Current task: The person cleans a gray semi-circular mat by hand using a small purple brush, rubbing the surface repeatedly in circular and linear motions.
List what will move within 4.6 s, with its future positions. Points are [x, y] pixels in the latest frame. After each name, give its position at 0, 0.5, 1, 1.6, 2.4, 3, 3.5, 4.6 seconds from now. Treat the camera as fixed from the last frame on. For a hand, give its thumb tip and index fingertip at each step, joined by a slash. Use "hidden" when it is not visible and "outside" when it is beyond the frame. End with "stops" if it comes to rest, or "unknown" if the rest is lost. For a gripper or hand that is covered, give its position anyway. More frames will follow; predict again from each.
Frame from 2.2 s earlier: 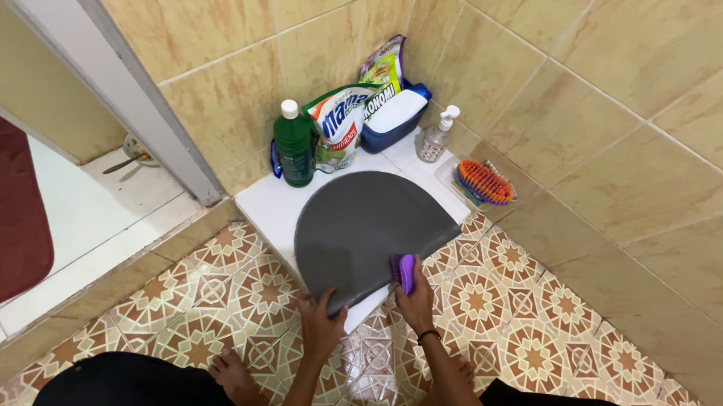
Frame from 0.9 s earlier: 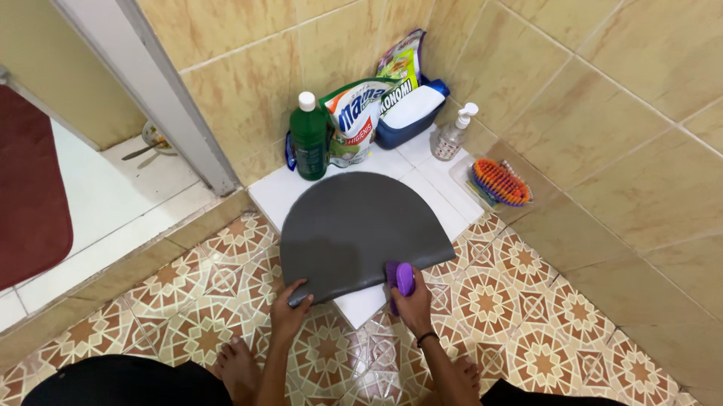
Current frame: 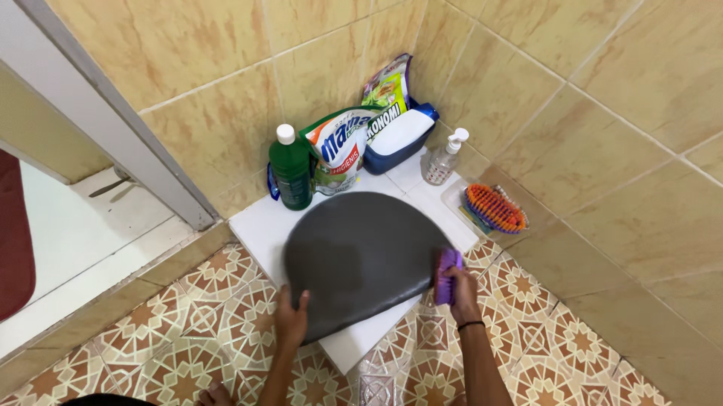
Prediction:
small purple scrub brush: [447, 275] [447, 287] [340, 316] [404, 291] [397, 291] [413, 287] [328, 323] [397, 262]
left hand: [305, 292]/[288, 285] [321, 310]/[309, 299] [317, 325]/[311, 303] [316, 327]/[308, 305] [314, 326]/[310, 303] [312, 343]/[309, 304] [309, 355]/[309, 305] [312, 328]/[292, 298]
right hand: [447, 273]/[446, 270] [445, 284]/[453, 274] [347, 330]/[358, 293] [398, 306]/[413, 277] [390, 307]/[401, 276] [401, 301]/[412, 271] [332, 339]/[327, 308] [388, 277]/[398, 248]

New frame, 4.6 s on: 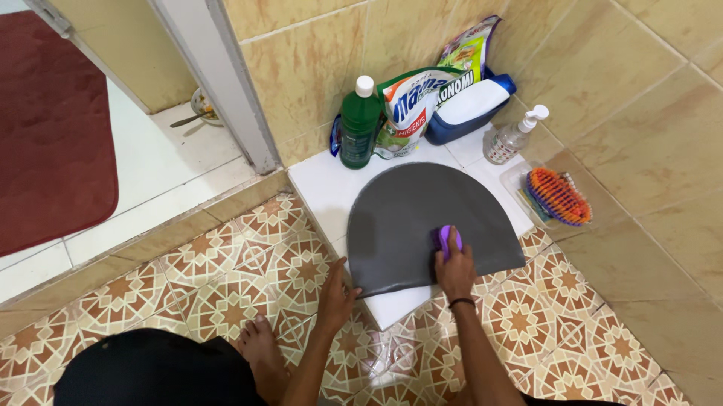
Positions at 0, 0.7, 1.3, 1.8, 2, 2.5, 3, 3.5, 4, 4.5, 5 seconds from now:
small purple scrub brush: [448, 240] [447, 224] [365, 225] [428, 193] [349, 217] [449, 182] [385, 195] [424, 180] [426, 178] [385, 181] [490, 190]
left hand: [359, 289]/[343, 258] [356, 291]/[348, 259] [360, 289]/[367, 267] [375, 285]/[371, 266] [376, 284]/[371, 266] [381, 274]/[374, 261] [385, 255]/[379, 239] stops
right hand: [437, 254]/[452, 226] [433, 238]/[442, 217] [369, 243]/[362, 215] [420, 210]/[430, 184] [360, 232]/[353, 203] [438, 194]/[453, 168] [388, 212]/[389, 193] [418, 195]/[425, 168] [422, 191]/[429, 184] [386, 197]/[388, 178] [476, 200]/[493, 177]

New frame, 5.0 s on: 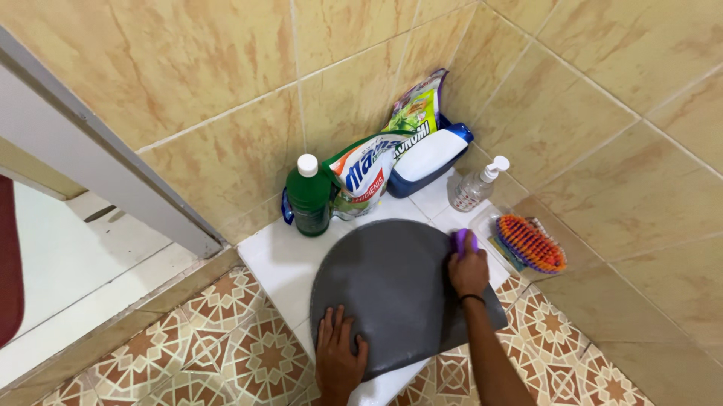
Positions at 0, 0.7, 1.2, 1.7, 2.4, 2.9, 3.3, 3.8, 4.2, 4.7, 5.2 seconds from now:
gray semi-circular mat: [400, 294] [406, 302] [402, 299] [409, 307] [403, 303] [403, 306] [400, 300] [398, 303] [401, 297] stops
small purple scrub brush: [464, 242] [504, 296] [459, 321] [437, 336] [446, 324] [431, 322] [388, 330] [454, 323] [347, 359] [443, 309] [364, 323]
left hand: [357, 336]/[349, 317] [362, 343]/[352, 321] [366, 380]/[352, 327] [345, 391]/[344, 359] [339, 389]/[340, 358] [341, 396]/[341, 363] [339, 392]/[340, 359] [334, 387]/[333, 366] [334, 383]/[306, 348] [335, 380]/[313, 347] [336, 382]/[313, 350]
right hand: [451, 254]/[466, 228] [492, 306]/[509, 280] [451, 336]/[473, 307] [431, 355]/[442, 326] [434, 343]/[446, 317] [428, 340]/[431, 319] [390, 350]/[397, 339] [443, 341]/[452, 310] [355, 376]/[349, 345] [432, 324]/[445, 293] [367, 340]/[362, 313]

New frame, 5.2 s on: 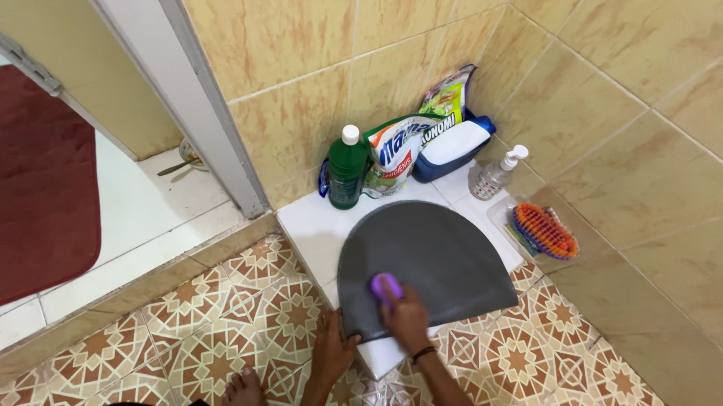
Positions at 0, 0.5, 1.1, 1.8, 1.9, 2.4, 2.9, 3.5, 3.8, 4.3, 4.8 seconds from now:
small purple scrub brush: [386, 289] [400, 275] [491, 257] [393, 253] [437, 241] [347, 268] [494, 243] [358, 266] [466, 230] [387, 222] [451, 217]
left hand: [359, 338]/[340, 308] [357, 338]/[343, 311] [357, 338]/[341, 315] [358, 336]/[341, 310] [358, 335]/[341, 309] [360, 336]/[344, 309] [357, 335]/[340, 309] [362, 329]/[343, 305] [361, 324]/[336, 295] [366, 321]/[340, 289] [359, 320]/[337, 292]
right hand: [388, 305]/[385, 279] [397, 287]/[405, 287] [479, 262]/[490, 243] [397, 269]/[401, 261] [433, 255]/[442, 250] [355, 278]/[352, 258] [482, 248]/[496, 231] [366, 279]/[357, 254] [453, 241]/[462, 227] [387, 237]/[388, 219] [438, 228]/[449, 206]

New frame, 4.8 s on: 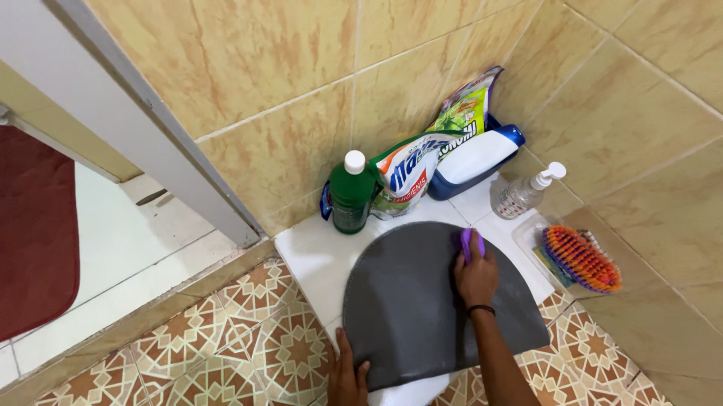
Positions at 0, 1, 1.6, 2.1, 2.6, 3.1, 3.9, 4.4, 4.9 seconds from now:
gray semi-circular mat: [435, 303] [437, 304] [442, 311] stops
small purple scrub brush: [470, 245] [426, 246] [417, 309] [500, 352] [436, 359] [495, 360] [494, 357] [425, 369] [474, 363]
left hand: [366, 363]/[340, 332] [362, 360]/[340, 332] [366, 367]/[346, 337] [366, 392]/[360, 359] outside/[357, 368] [364, 404]/[356, 367] [359, 397]/[357, 364] outside/[356, 366] [359, 400]/[360, 366]
right hand: [455, 256]/[467, 232] [419, 261]/[428, 230] [420, 330]/[418, 300] [486, 363]/[508, 335] [436, 380]/[437, 351] [482, 373]/[502, 345] [480, 368]/[498, 341] [423, 385]/[424, 354] [464, 374]/[485, 350]

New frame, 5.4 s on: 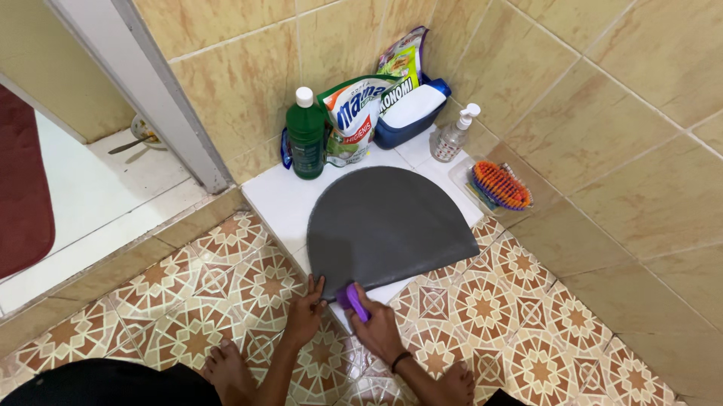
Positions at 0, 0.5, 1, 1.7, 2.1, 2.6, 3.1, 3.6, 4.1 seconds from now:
gray semi-circular mat: [385, 229] [382, 227] [383, 232] [379, 231] [389, 227] [379, 226] [394, 216] [386, 218] [385, 216]
small purple scrub brush: [354, 301] [478, 264] [452, 261] [427, 244] [376, 260] [420, 240] [380, 247] [449, 220] [363, 234]
left hand: [324, 303]/[323, 277] [320, 302]/[319, 277] [321, 304]/[321, 279] [321, 284]/[318, 276] [335, 289]/[329, 272] [337, 294]/[330, 267] [361, 265]/[345, 242] [355, 254]/[344, 234] [353, 251]/[340, 232]
right hand: [353, 309]/[355, 283] [471, 261]/[489, 253] [442, 265]/[467, 250] [418, 257]/[435, 233] [376, 278]/[382, 244] [417, 255]/[426, 226] [381, 263]/[385, 233] [439, 233]/[451, 206] [371, 251]/[368, 223]

